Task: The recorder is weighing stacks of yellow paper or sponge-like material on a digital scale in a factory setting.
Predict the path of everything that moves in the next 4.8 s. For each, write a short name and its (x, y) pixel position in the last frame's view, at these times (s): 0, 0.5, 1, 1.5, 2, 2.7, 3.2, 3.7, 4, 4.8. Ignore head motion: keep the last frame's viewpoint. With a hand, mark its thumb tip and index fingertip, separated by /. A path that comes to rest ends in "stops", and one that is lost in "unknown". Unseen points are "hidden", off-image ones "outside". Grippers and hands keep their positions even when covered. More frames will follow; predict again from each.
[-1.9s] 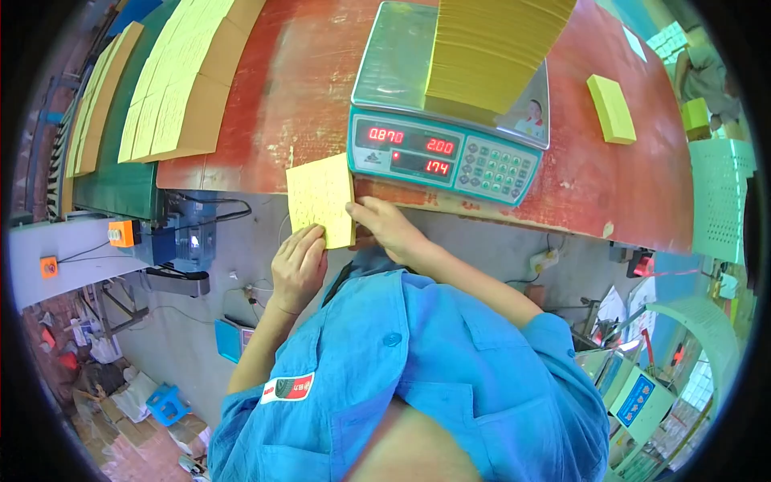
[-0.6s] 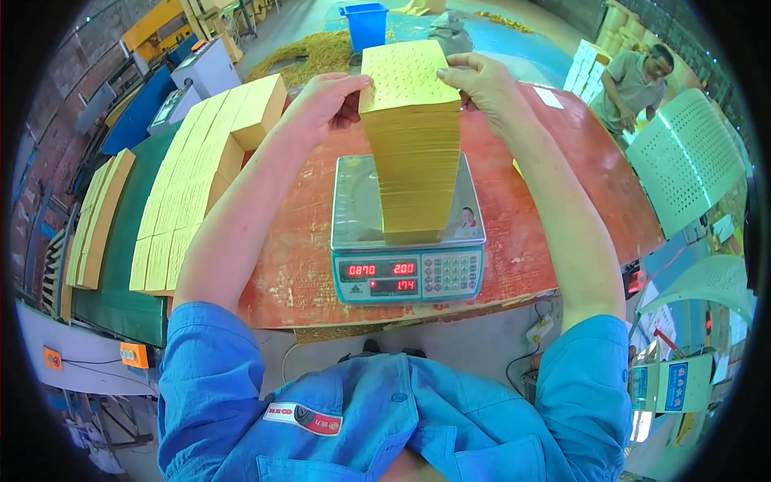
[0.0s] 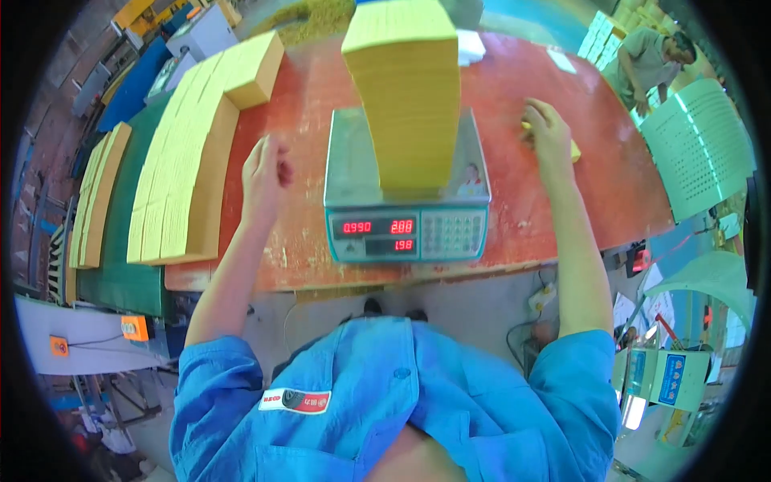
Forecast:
few yellow paper sheets: hidden hidden hidden hidden (410, 4) (310, 55) (392, 42) hidden hidden (389, 41)
left hand: (272, 137)/(286, 151) (247, 254)/(260, 264) (261, 217)/(272, 225) (385, 43)/(390, 30) (387, 20)/(388, 17) (285, 40)/(289, 40) (389, 58)/(390, 57) (305, 15)/(295, 5) (306, 5)/(310, 15) (335, 64)/(354, 87)
right hand: (531, 111)/(527, 104) (531, 197)/(527, 191) (524, 196)/(518, 190) (527, 205)/(522, 199) (530, 204)/(525, 198) (539, 214)/(536, 208) (540, 226)/(537, 220) (531, 202)/(527, 195) (528, 201)/(523, 194) (457, 161)/(456, 145)

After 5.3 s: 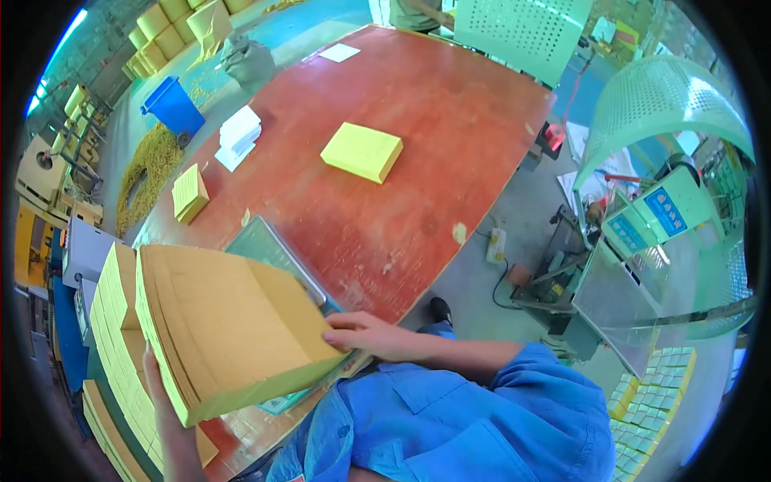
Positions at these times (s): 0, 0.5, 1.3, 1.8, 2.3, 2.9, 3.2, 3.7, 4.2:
tall stack of yellow paper: (235, 325) (399, 134) (452, 28) stops
block of yellow paper: (127, 304) (127, 304) (127, 304) (127, 304) (127, 304) (127, 304) (142, 297) (168, 330) (225, 425)
block of yellow paper: (115, 269) (115, 269) (115, 269) (115, 269) (115, 269) (115, 269) (121, 263) (138, 289) (184, 367)
left hand: (149, 339)/(169, 317) (350, 116)/(369, 115) (445, 1)/(433, 14) (499, 44)/(482, 43) (178, 383)/(185, 386) (119, 298)/(110, 291) (128, 257)/(113, 248) (150, 284)/(138, 272) (211, 392)/(171, 380)
right hand: (324, 333)/(316, 337) (458, 118)/(449, 129) (466, 110)/(468, 97) (473, 103)/(471, 98) (371, 161)/(348, 148) (265, 434)/(244, 425) (273, 439)/(261, 427) (268, 431)/(250, 425) (316, 448)/(309, 448)

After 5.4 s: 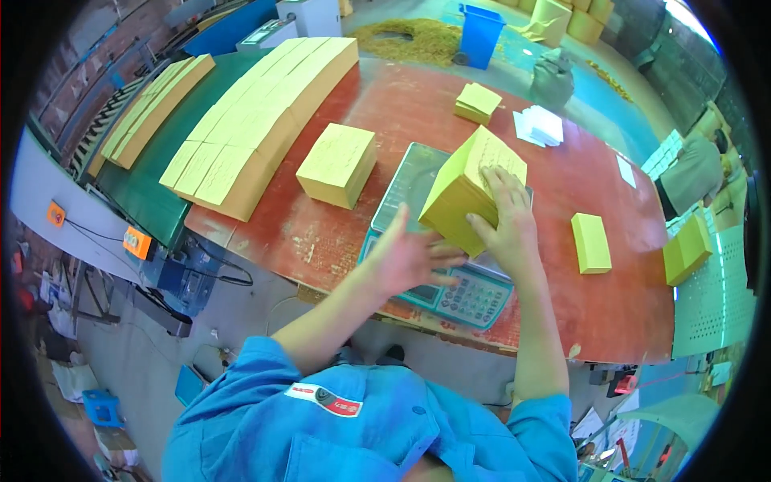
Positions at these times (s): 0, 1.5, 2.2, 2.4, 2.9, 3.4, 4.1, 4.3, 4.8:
block of yellow paper: (473, 190) (452, 211) stops
block of yellow paper: (337, 165) (273, 268) (486, 132) (480, 139) (475, 147) (485, 142) stops
left hand: (402, 201)/(451, 222) (247, 280)/(253, 258) (469, 92)/(473, 111) (471, 104)/(471, 119) (446, 100)/(464, 124) (376, 130)/(378, 121) (291, 260)/(285, 237) (293, 260)/(288, 237) (351, 185)/(353, 168)
right hand: (470, 219)/(486, 170) (279, 283)/(308, 253) (529, 151)/(508, 158) (523, 156)/(505, 165) (532, 171)/(521, 170) (535, 189)/(529, 176) unknown

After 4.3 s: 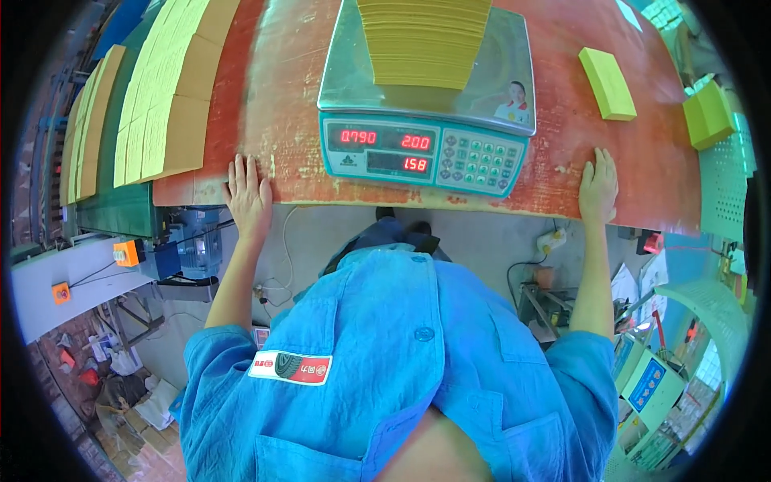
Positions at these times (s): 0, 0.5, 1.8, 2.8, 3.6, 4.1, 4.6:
thin bundle of yellow paper: hidden hidden outside (278, 184) (271, 130) (234, 79) outside
left hand: (263, 181)/(248, 159) (291, 73)/(287, 55) outside (256, 227)/(238, 200) (247, 150)/(240, 128) (189, 107)/(201, 84) outside
right hand: (589, 164)/(599, 149) (586, 182)/(598, 168) (584, 187)/(595, 171) (296, 206)/(292, 182) (295, 143)/(293, 110) (274, 119)/(280, 91) outside

